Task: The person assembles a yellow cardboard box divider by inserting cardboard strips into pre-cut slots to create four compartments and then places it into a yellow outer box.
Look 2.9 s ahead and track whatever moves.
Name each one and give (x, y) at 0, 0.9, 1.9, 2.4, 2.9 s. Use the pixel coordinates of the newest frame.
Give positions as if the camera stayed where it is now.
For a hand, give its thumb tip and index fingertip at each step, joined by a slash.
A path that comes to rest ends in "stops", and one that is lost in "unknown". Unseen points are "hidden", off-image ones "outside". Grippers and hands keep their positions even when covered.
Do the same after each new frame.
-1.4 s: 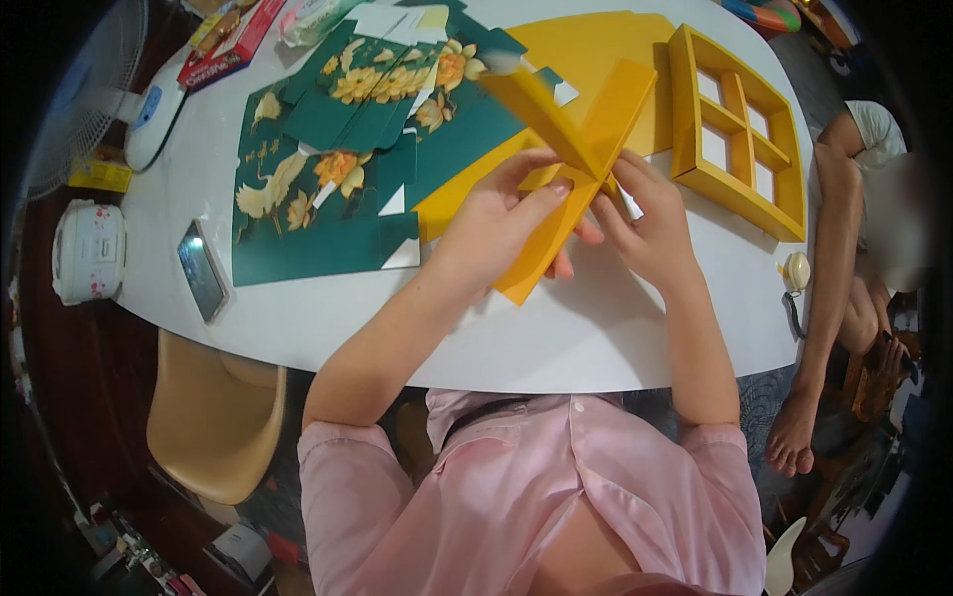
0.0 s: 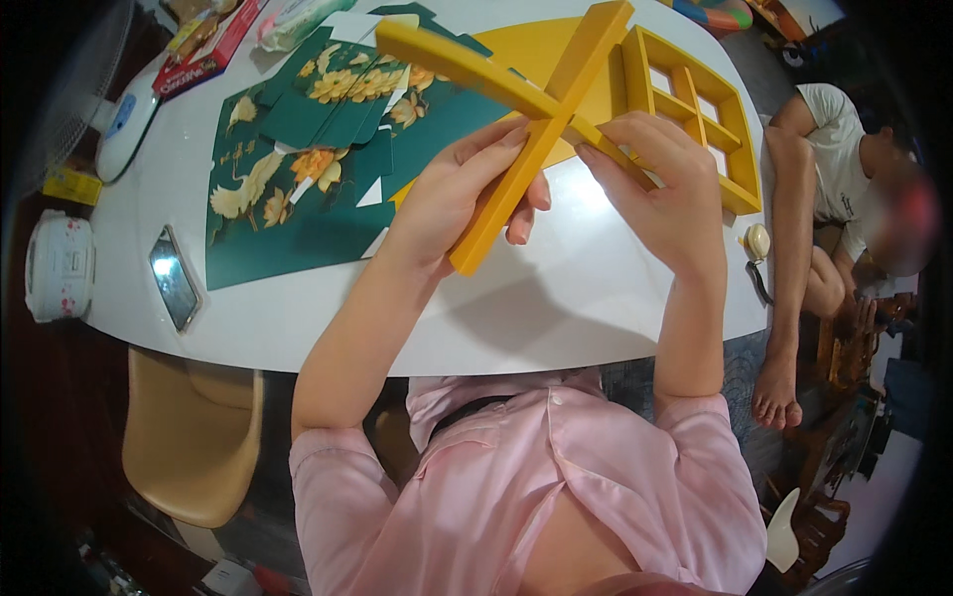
yellow cross-shaped cardboard divider: (557, 116) (492, 104) (239, 150) stops
flat yellow cardboard sheet: (539, 63) (539, 63) (539, 63) (556, 119) (536, 117)
left hand: (500, 133)/(533, 125) (479, 105)/(472, 67) outside/(384, 485) outside/(626, 532) (336, 260)/(358, 193)
right hand: (585, 157)/(604, 142) (565, 159)/(571, 106) (538, 181)/(522, 154) (533, 165)/(512, 148) (532, 159)/(529, 155)

